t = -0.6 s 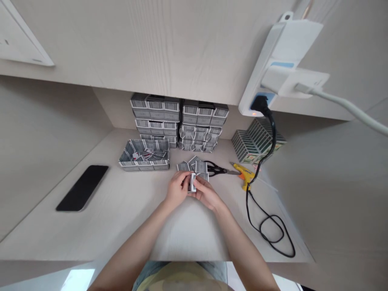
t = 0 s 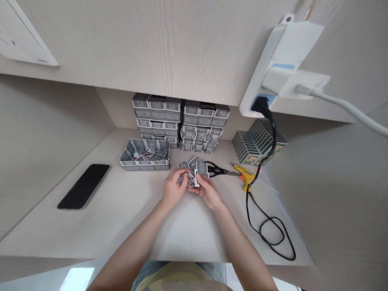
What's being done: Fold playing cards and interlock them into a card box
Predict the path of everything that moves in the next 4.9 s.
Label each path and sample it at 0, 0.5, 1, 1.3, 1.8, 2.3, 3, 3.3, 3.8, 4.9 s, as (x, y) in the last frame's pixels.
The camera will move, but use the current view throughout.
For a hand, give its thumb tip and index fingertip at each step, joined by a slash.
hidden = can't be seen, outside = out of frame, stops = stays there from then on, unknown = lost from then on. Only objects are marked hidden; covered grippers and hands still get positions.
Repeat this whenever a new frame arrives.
folded playing card square: (193, 179) (200, 175) (201, 174) (201, 175) (195, 179) (195, 180) (199, 177) (200, 175) (197, 168) (196, 178)
left hand: (186, 176)/(189, 172) (189, 177)/(186, 173) (194, 183)/(190, 181) (196, 188)/(193, 188) (193, 188)/(192, 187) (193, 188)/(193, 188) (203, 196)/(197, 189) (195, 180)/(194, 175) (195, 181)/(189, 166) (192, 185)/(194, 170)
right hand: (198, 176)/(194, 175) (206, 173)/(204, 171) (207, 173)/(204, 171) (206, 174)/(203, 172) (197, 178)/(197, 172) (196, 180)/(194, 175) (198, 182)/(198, 173) (195, 185)/(200, 169) (204, 175)/(204, 165) (200, 178)/(201, 178)

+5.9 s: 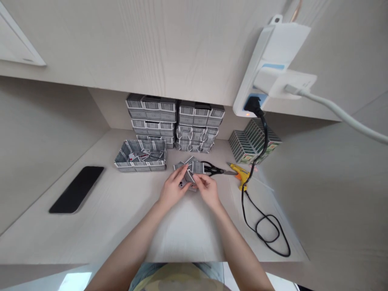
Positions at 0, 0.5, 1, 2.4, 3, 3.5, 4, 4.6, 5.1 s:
folded playing card square: (189, 177) (189, 177) (189, 180) (189, 184) (188, 185) (191, 182) (194, 183) (189, 184) (189, 184)
left hand: (188, 183)/(188, 166) (190, 183)/(189, 167) (186, 176)/(186, 178) (190, 180)/(188, 185) (187, 175)/(187, 187) (193, 180)/(188, 193) (192, 178)/(190, 192) (187, 176)/(189, 183) (187, 175)/(189, 184)
right hand: (193, 179)/(192, 176) (194, 181)/(192, 178) (192, 178)/(191, 180) (193, 180)/(191, 188) (195, 179)/(188, 190) (199, 177)/(196, 186) (199, 184)/(196, 180) (197, 178)/(191, 185) (196, 177)/(193, 184)

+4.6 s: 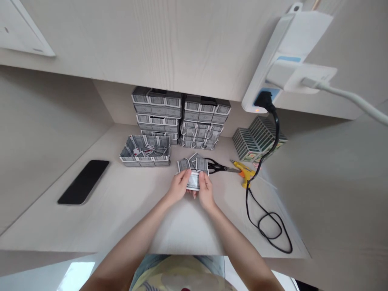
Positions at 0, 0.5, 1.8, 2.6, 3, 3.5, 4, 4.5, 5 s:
folded playing card square: (193, 180) (194, 180) (201, 165) (201, 160) stops
four of spades playing card: hidden hidden (184, 165) (185, 165) (180, 162) (183, 165) (187, 165) (191, 169) (192, 174)
black spades playing card: hidden hidden (193, 181) (189, 180) (189, 178) (195, 176) (195, 176) (195, 179) (203, 172)
left hand: (191, 172)/(193, 180) (191, 171)/(193, 180) (194, 189)/(197, 175) (187, 170)/(184, 161) (175, 162)/(182, 164) (182, 166)/(183, 161) (185, 169)/(186, 163) (192, 174)/(189, 162) (189, 171)/(189, 163)
right hand: (201, 174)/(195, 181) (201, 173)/(197, 181) (207, 168)/(204, 171) (188, 187)/(190, 172) (189, 184)/(192, 171) (195, 178)/(198, 170) (197, 175)/(195, 175) (198, 174)/(194, 177) (200, 172)/(200, 171)

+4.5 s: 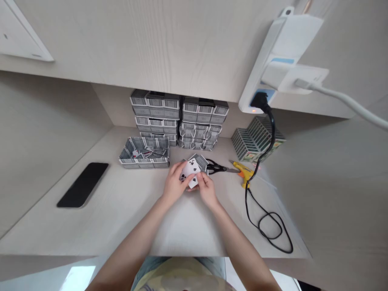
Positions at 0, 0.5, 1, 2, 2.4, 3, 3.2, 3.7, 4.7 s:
four of spades playing card: (190, 170) (192, 175) (192, 178) (192, 176) stops
black spades playing card: (194, 180) (203, 172) (201, 176) stops
left hand: (191, 175)/(188, 163) (188, 172)/(188, 164) (191, 175)/(188, 177) (188, 172)/(187, 173) (188, 172)/(187, 174) (188, 172)/(187, 174) (188, 173)/(186, 175) (188, 172)/(186, 175) (189, 173)/(189, 180)
right hand: (197, 175)/(193, 178) (200, 173)/(200, 172) (201, 172)/(199, 176) stops

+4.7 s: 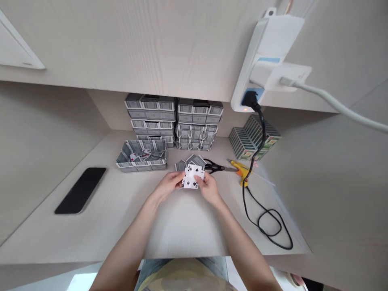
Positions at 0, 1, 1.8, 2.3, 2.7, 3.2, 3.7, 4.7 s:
four of spades playing card: (192, 177) (192, 179) (190, 179) (195, 173) (195, 174) (196, 175) (197, 179) (203, 185)
black spades playing card: (196, 175) (195, 177) (195, 180) (199, 174) (198, 175) (199, 176) (198, 179) (204, 184)
left hand: (186, 174)/(187, 181) (189, 176)/(189, 180) (187, 174)/(186, 183) (193, 178)/(190, 182) (193, 178)/(190, 182) (194, 179)/(192, 185) (192, 179)/(190, 188) (199, 185)/(196, 194)
right hand: (195, 177)/(194, 175) (193, 179)/(192, 179) (191, 179)/(192, 183) (196, 175)/(196, 176) (195, 177)/(195, 177) (195, 177)/(196, 179) (198, 177)/(198, 174) (198, 176)/(202, 176)

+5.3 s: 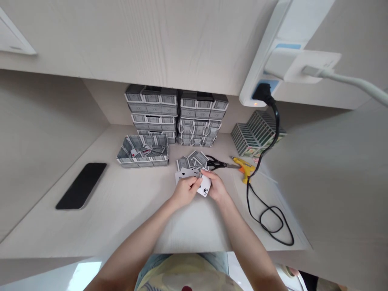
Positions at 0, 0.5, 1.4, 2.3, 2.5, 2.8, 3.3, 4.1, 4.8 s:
four of spades playing card: (204, 184) (199, 175) (195, 172) stops
black spades playing card: (205, 183) (201, 176) (197, 172) stops
left hand: (202, 180)/(196, 192) (194, 174)/(193, 182) (191, 173)/(189, 173) (191, 174)/(188, 175) (192, 175)/(190, 178) (193, 177)/(188, 186) (194, 177)/(189, 185) (197, 178)/(192, 187) (192, 176)/(189, 183)

